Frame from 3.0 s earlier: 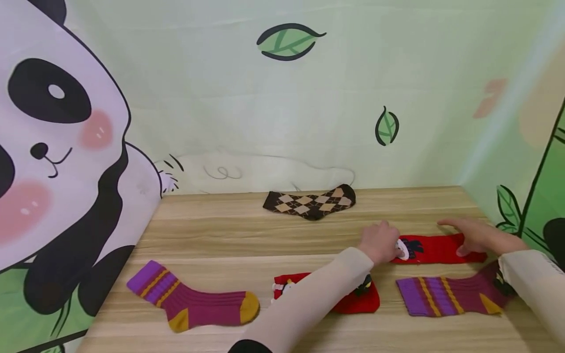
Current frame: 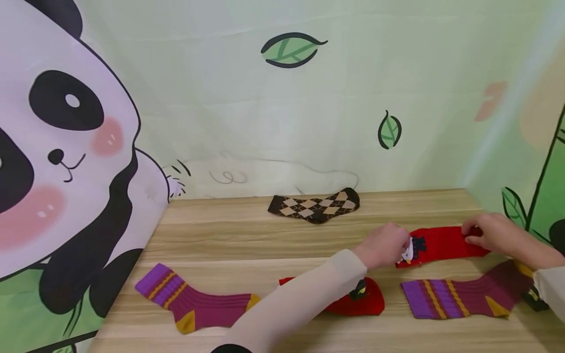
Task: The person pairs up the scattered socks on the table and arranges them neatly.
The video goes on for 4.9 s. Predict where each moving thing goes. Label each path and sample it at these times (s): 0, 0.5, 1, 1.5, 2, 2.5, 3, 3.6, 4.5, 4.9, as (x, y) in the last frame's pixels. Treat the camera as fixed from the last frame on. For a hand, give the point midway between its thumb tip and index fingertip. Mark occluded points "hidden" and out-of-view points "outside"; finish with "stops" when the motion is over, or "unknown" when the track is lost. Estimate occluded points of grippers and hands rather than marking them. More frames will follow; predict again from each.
red sock with cartoon rabbit: (443, 244) (440, 239) (435, 239) (428, 239) (419, 238) (408, 240) (389, 242) (365, 245) (345, 247) (337, 248)
left hand: (387, 245) (386, 244) (384, 242) (377, 240) (366, 240) (351, 240) (334, 240) (312, 241) (293, 245) (285, 247)
right hand: (447, 233) (446, 229) (444, 228) (440, 230) (431, 232) (424, 233) (409, 234) (390, 239) (371, 241) (364, 243)

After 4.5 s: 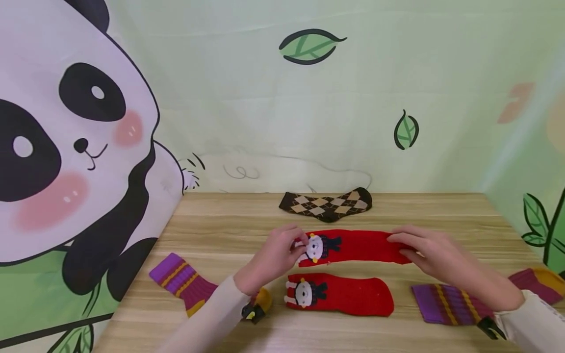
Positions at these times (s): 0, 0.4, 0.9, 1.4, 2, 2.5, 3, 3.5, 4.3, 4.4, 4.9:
red sock with cartoon rabbit: (356, 246) (348, 247) (346, 250) (346, 259) (346, 273) (343, 281) (343, 287) (343, 290) stops
left hand: (304, 243) (296, 243) (294, 245) (294, 249) (293, 261) (292, 267) (293, 270) (294, 273) stops
right hand: (383, 242) (376, 243) (374, 244) (374, 250) (373, 262) (371, 270) (371, 274) (370, 277) (369, 279) (368, 280) (369, 285)

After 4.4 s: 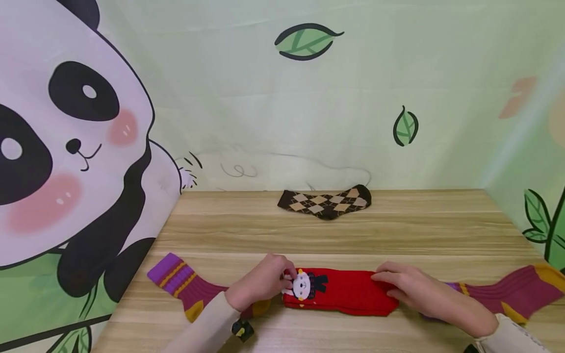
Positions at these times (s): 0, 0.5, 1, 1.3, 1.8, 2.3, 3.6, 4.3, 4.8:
red sock with cartoon rabbit: (341, 290) (341, 292) (341, 292) (341, 292) (341, 292) (341, 292) (340, 291) (338, 276) (336, 261)
left hand: (292, 273) (291, 274) (291, 274) (292, 274) (301, 269) (305, 276) (306, 287) (306, 275) (306, 262)
right hand: (367, 279) (368, 283) (368, 284) (369, 282) (362, 276) (349, 280) (344, 291) (344, 276) (343, 260)

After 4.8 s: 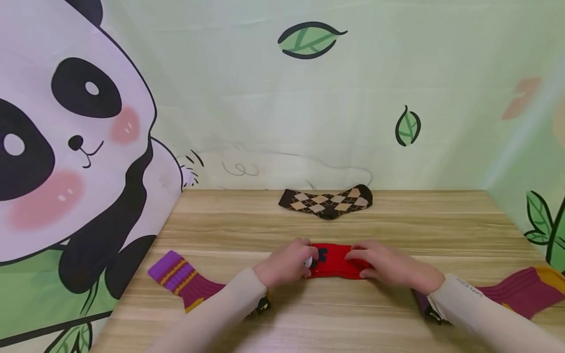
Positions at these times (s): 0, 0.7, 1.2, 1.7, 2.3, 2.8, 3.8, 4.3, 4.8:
red sock with cartoon rabbit: (337, 261) (335, 243) (334, 234) stops
left hand: (307, 261) (306, 243) (306, 235) stops
right hand: (344, 260) (341, 242) (339, 233) stops

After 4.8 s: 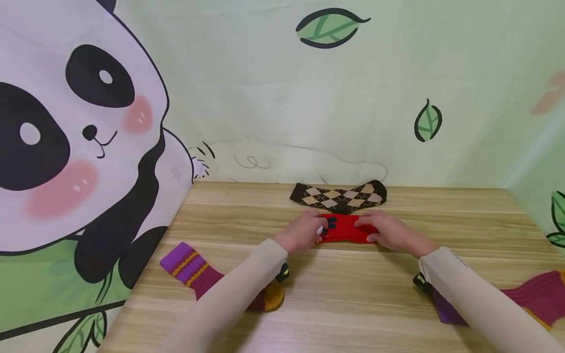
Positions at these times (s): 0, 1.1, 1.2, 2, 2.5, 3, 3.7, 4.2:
left hand: (317, 229) (296, 230) (292, 229) (254, 233) (231, 240) (215, 245) (202, 251) (203, 251)
right hand: (351, 228) (328, 225) (324, 226) (285, 233) (270, 243) (257, 256) (245, 272) (243, 278)

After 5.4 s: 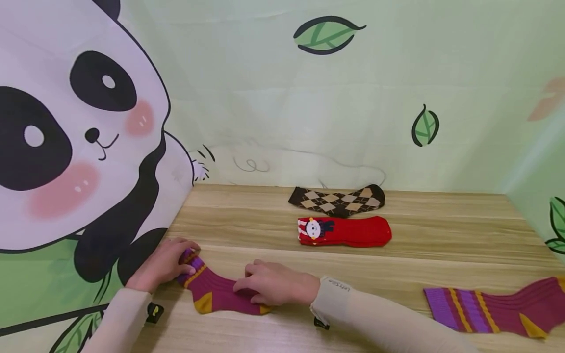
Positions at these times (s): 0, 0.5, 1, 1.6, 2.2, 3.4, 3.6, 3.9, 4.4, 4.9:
purple and maroon sock with yellow stripes: (215, 291) (214, 292) (215, 292) (213, 291) (218, 288) (243, 265) (246, 262) (253, 256) (263, 246) (272, 233)
left hand: (202, 254) (199, 254) (195, 261) (184, 252) (179, 250) (194, 241) (196, 239) (201, 236) (209, 232) (219, 226)
right hand: (243, 287) (242, 288) (247, 292) (245, 289) (252, 285) (279, 262) (281, 260) (285, 255) (299, 243) (310, 235)

